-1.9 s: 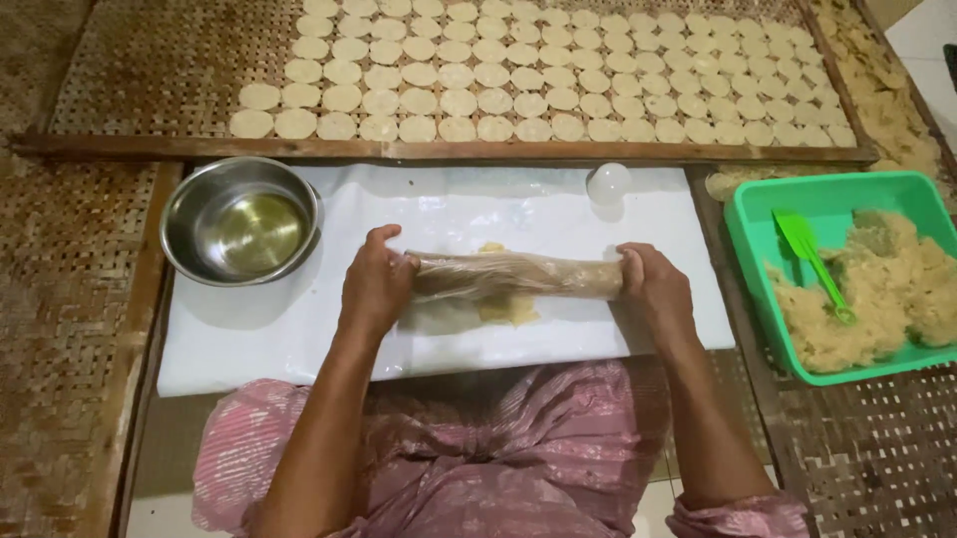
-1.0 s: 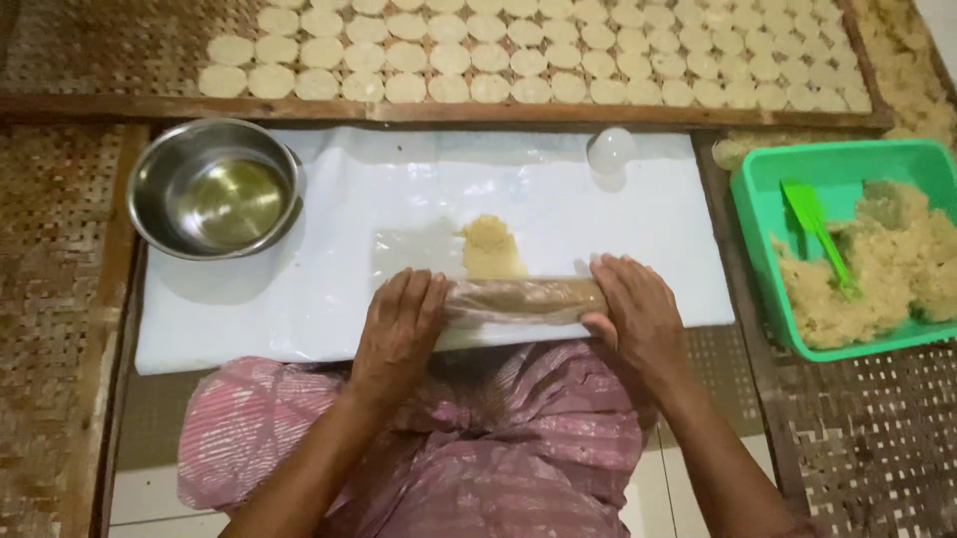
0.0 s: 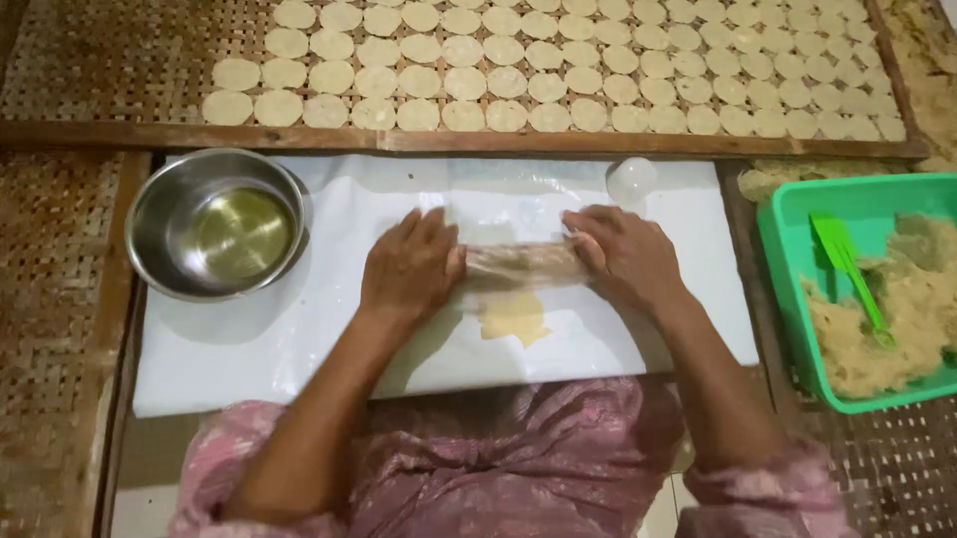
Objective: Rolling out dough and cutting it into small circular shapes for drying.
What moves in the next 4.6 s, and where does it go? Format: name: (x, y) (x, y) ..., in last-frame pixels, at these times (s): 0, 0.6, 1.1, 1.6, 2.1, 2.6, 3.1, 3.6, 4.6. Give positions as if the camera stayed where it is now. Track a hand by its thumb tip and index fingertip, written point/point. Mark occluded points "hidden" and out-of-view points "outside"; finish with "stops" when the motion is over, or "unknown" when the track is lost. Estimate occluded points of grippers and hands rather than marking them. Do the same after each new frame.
plastic-wrapped wooden rolling pin: (517, 266) (517, 296) (530, 315) (533, 299) (524, 319) (526, 333) (525, 353) (518, 309) (518, 337)
left hand: (460, 252)/(448, 234) (453, 303)/(435, 259) (462, 326)/(444, 283) (458, 285)/(443, 243) (452, 333)/(433, 292) (455, 337)/(437, 310) (451, 328)/(430, 332) (431, 281)/(424, 227) (438, 324)/(419, 280)
right hand: (577, 240)/(569, 223) (599, 275)/(593, 243) (614, 300)/(607, 274) (606, 270)/(592, 243) (613, 303)/(602, 269) (595, 336)/(603, 299) (597, 337)/(600, 323) (593, 264)/(574, 241) (594, 296)/(575, 263)

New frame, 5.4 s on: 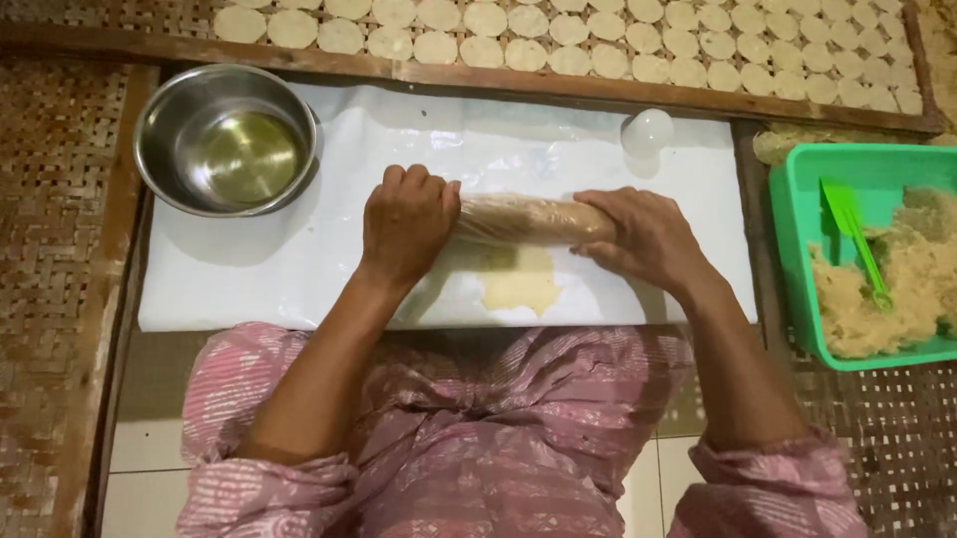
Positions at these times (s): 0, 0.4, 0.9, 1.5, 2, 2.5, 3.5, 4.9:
plastic-wrapped wooden rolling pin: (523, 220) (518, 221) (514, 245) (532, 239) (529, 268) (524, 284) (499, 205) (527, 189)
left hand: (455, 189)/(439, 200) (452, 213)/(431, 179) (452, 258)/(426, 209) (489, 204)/(468, 141) (471, 254)/(453, 209) (468, 294)/(450, 238) (443, 190)/(425, 193) (482, 136)/(478, 73)
right hand: (579, 258)/(575, 202) (588, 206)/(580, 180) (585, 245)/(592, 206) (588, 186)/(582, 162) (593, 242)/(585, 207) (592, 282)/(596, 238) (539, 210)/(536, 168) (579, 144)/(569, 109)

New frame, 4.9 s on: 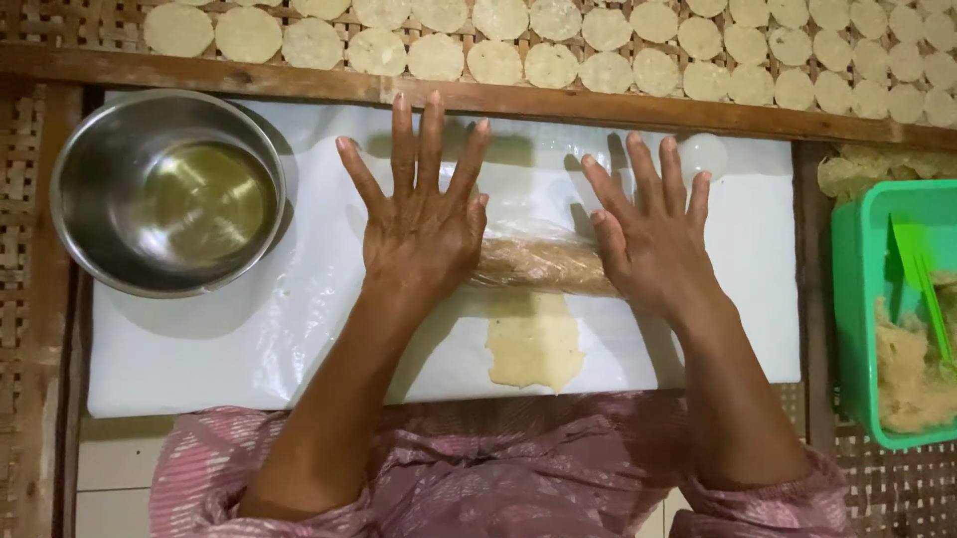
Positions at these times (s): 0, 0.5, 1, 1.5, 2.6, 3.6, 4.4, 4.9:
plastic-wrapped wooden rolling pin: (535, 265) (533, 283) (530, 313) (529, 302) (518, 274) (520, 302) (521, 317) (503, 265)
left hand: (484, 199)/(482, 124) (475, 233)/(470, 162) (465, 275)/(445, 221) (468, 256)/(448, 194) (472, 252)/(448, 201) (483, 246)/(473, 179) (471, 332)/(455, 281) (456, 287)/(429, 227)
right hand: (600, 215)/(590, 164) (598, 244)/(583, 193) (601, 284)/(589, 232) (600, 269)/(599, 216) (565, 273)/(585, 205) (581, 270)/(570, 234) (557, 343)/(552, 288) (550, 268)/(559, 207)

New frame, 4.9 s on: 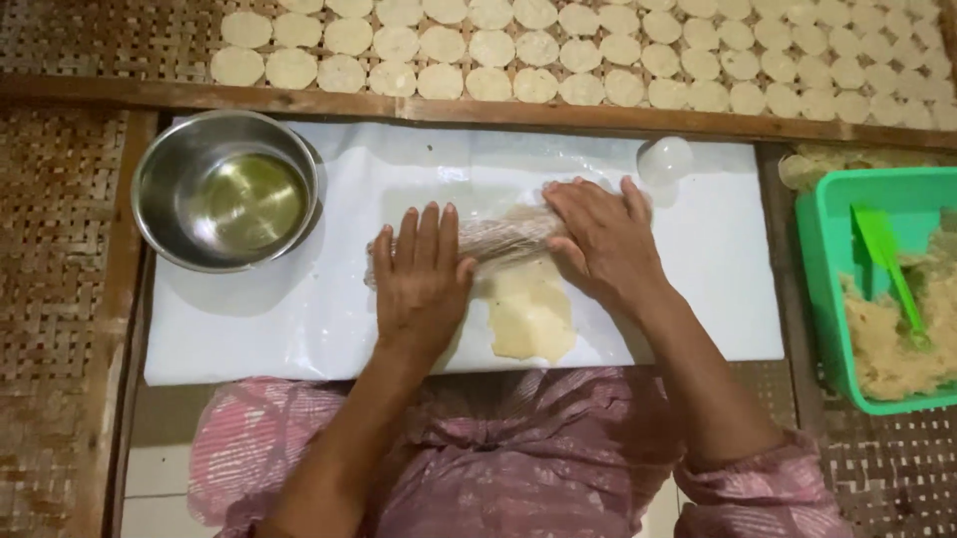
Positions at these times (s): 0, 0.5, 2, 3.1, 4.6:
plastic-wrapped wooden rolling pin: (508, 239) (529, 283) (535, 171) (530, 232) (534, 295)
left hand: (470, 261)/(446, 207) (484, 334)/(472, 281) (451, 221)/(446, 163) (470, 201)/(459, 152) (470, 252)/(456, 202)
right hand: (548, 239)/(552, 190) (568, 331)/(586, 270) (538, 257)/(536, 248) (583, 184)/(578, 146) (592, 257)/(579, 220)

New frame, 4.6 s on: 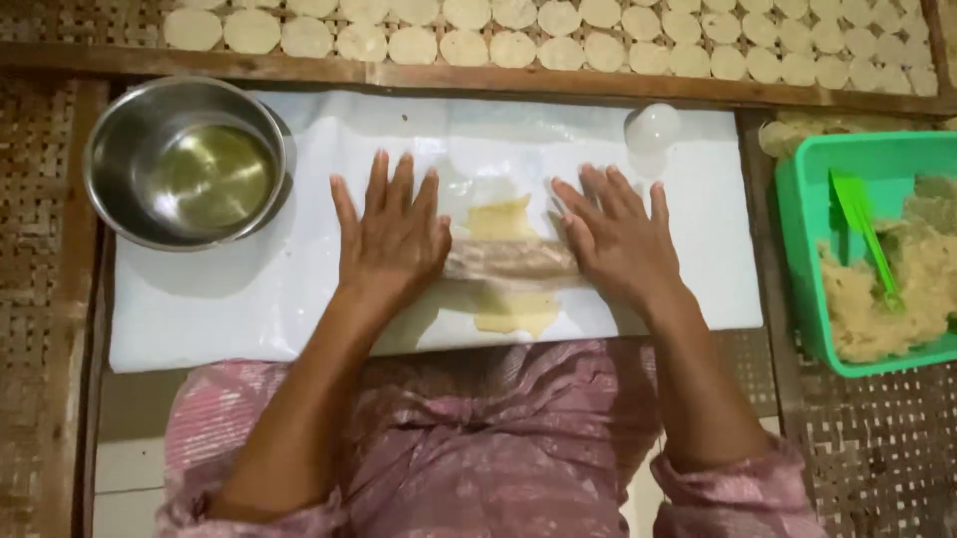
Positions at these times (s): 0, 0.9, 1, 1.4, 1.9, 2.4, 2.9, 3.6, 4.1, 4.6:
plastic-wrapped wooden rolling pin: (511, 260) (510, 308) (509, 303) (512, 235) (510, 255) (515, 320) (509, 247) (509, 162) (508, 189) (504, 234)
left hand: (445, 215)/(430, 163) (436, 310)/(420, 256) (437, 310)/(422, 251) (441, 178)/(420, 124) (447, 228)/(429, 178) (457, 352)/(436, 297) (421, 267)/(437, 210) (454, 123)/(433, 54) (450, 171)/(427, 119) (452, 247)/(423, 190)
right hand: (570, 220)/(558, 183) (589, 292)/(578, 250) (589, 281)/(580, 242) (574, 162)/(566, 136) (564, 221)/(560, 187) (562, 337)/(577, 283) (568, 278)/(563, 215) (546, 106)/(545, 56) (576, 153)/(556, 107) (581, 224)/(572, 176)

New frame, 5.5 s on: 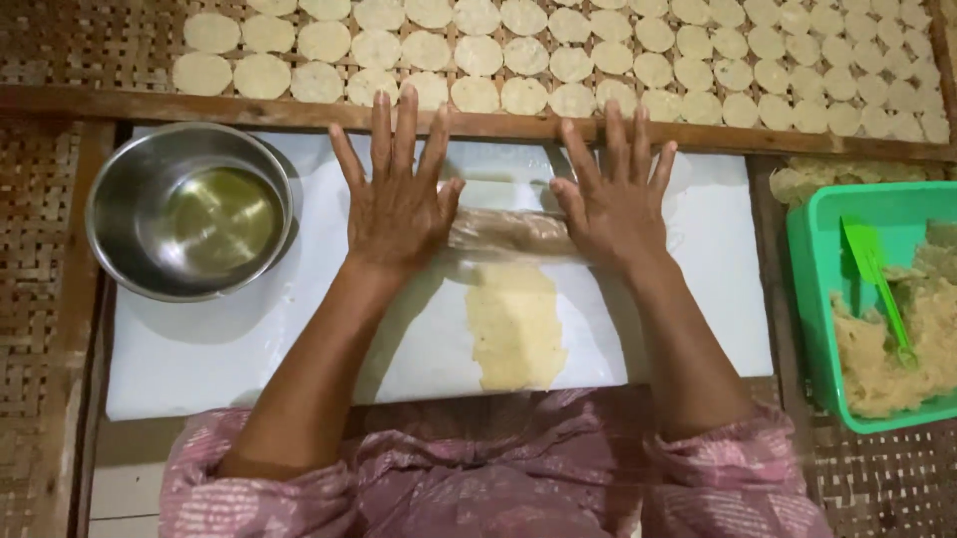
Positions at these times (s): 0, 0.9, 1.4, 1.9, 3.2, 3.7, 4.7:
plastic-wrapped wooden rolling pin: (511, 233) (511, 376) (515, 278) (516, 296) (515, 218) (505, 302) (519, 384)
left hand: (460, 178)/(440, 109) (445, 400)/(446, 344) (459, 229)/(441, 159) (460, 262)/(445, 202) (462, 159)/(455, 81) (458, 325)/(436, 257) (466, 366)/(443, 308)
right hand: (557, 184)/(567, 127) (558, 417)/(555, 352) (559, 235)/(552, 190) (553, 272)/(558, 219) (556, 166)/(560, 105) (569, 323)/(562, 262) (580, 358)/(577, 309)

